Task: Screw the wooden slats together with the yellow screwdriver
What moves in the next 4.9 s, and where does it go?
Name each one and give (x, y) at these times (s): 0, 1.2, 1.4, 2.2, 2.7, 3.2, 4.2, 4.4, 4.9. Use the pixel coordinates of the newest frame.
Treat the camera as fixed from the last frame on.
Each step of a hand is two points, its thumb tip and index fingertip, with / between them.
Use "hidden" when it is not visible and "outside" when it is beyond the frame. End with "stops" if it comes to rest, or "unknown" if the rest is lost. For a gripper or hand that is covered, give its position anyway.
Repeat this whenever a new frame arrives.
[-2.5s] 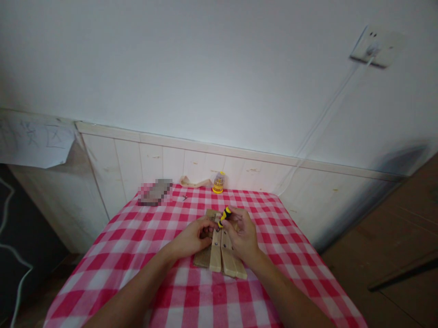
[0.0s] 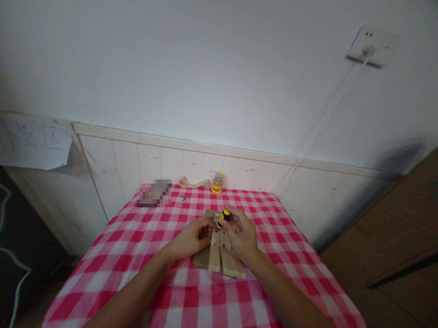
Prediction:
yellow and black screwdriver: (223, 218) (225, 217) (225, 217) (224, 224) stops
left hand: (207, 242)/(216, 232) (209, 242)/(217, 229) (209, 242)/(216, 229) (209, 244)/(218, 235) (209, 242)/(217, 240) (207, 250)/(218, 237) (216, 258)/(221, 234) stops
right hand: (224, 219)/(223, 207) (225, 218)/(229, 209) (224, 218)/(230, 209) (223, 227)/(227, 216) (220, 231)/(220, 217) (219, 226)/(226, 217) (218, 226)/(225, 217) (217, 227)/(222, 214) (222, 227)/(222, 216)

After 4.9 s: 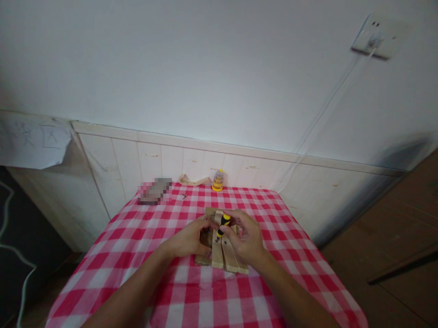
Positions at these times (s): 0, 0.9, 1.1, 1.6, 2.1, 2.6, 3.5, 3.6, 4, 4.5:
yellow and black screwdriver: (224, 223) (226, 223) (224, 225) (225, 224) (225, 224) (238, 215) (235, 214) (235, 214) (238, 213) (271, 221)
left hand: (215, 255)/(221, 232) (207, 248)/(220, 231) (207, 247)/(219, 231) (207, 245)/(219, 231) (208, 243)/(219, 232) (209, 231)/(214, 221) (212, 231)/(226, 230) (212, 230)/(225, 230) (210, 231)/(223, 229) (207, 214)/(207, 208)
right hand: (223, 224)/(223, 213) (219, 224)/(226, 215) (222, 227)/(226, 217) (221, 225)/(225, 215) (221, 228)/(223, 215) (234, 211)/(243, 205) (229, 211)/(233, 203) (229, 211)/(234, 204) (232, 208)/(239, 204) (267, 210)/(266, 201)

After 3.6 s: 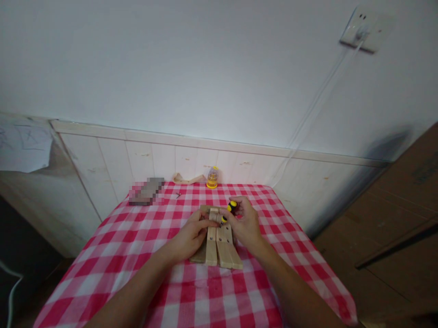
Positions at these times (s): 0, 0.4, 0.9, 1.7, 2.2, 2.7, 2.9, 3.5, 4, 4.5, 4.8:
yellow and black screwdriver: (229, 210) (232, 209) (266, 216) (258, 244) (254, 223) (265, 229) (268, 232) (256, 245) (250, 231) (242, 231) (240, 230)
wooden slat assembly on cardboard base: (216, 241) (216, 241) (217, 238) (219, 235) (218, 226) (214, 226) (214, 226) (215, 227) (215, 239) (219, 249) (218, 248)
left hand: (207, 228)/(221, 226) (205, 229)/(218, 225) (201, 212)/(201, 205) (208, 211)/(209, 213) (202, 220)/(192, 209) (156, 197)/(143, 191) (154, 197)/(143, 190) (201, 235)/(200, 215) (206, 245)/(204, 241) (212, 214)/(209, 214) (215, 214)/(212, 216)
right hand: (223, 208)/(228, 200) (226, 205)/(233, 200) (261, 205)/(259, 196) (242, 247)/(238, 234) (241, 211)/(236, 205) (250, 211)/(247, 208) (251, 215)/(247, 210) (236, 231)/(230, 224) (231, 216)/(232, 217) (222, 215)/(222, 216) (221, 216)/(221, 217)

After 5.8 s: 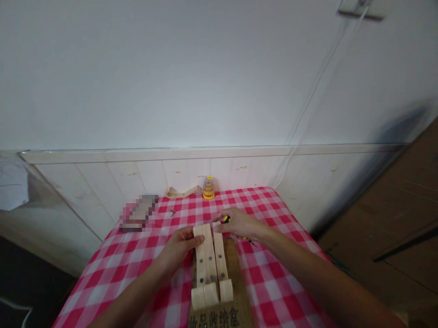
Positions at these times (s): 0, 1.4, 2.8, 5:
yellow and black screwdriver: (234, 227) (238, 236) (233, 235) (233, 235)
wooden slat assembly on cardboard base: (214, 273) (215, 266) (216, 267) (193, 273)
single curved wooden slat: (183, 193) (186, 188) (265, 225) (207, 274)
left hand: (209, 235)/(211, 236) (193, 194)/(190, 194) (234, 300)/(224, 266) unknown
right hand: (213, 228)/(210, 223) (236, 228)/(232, 221) (272, 211)/(275, 215) (223, 270)/(225, 233)

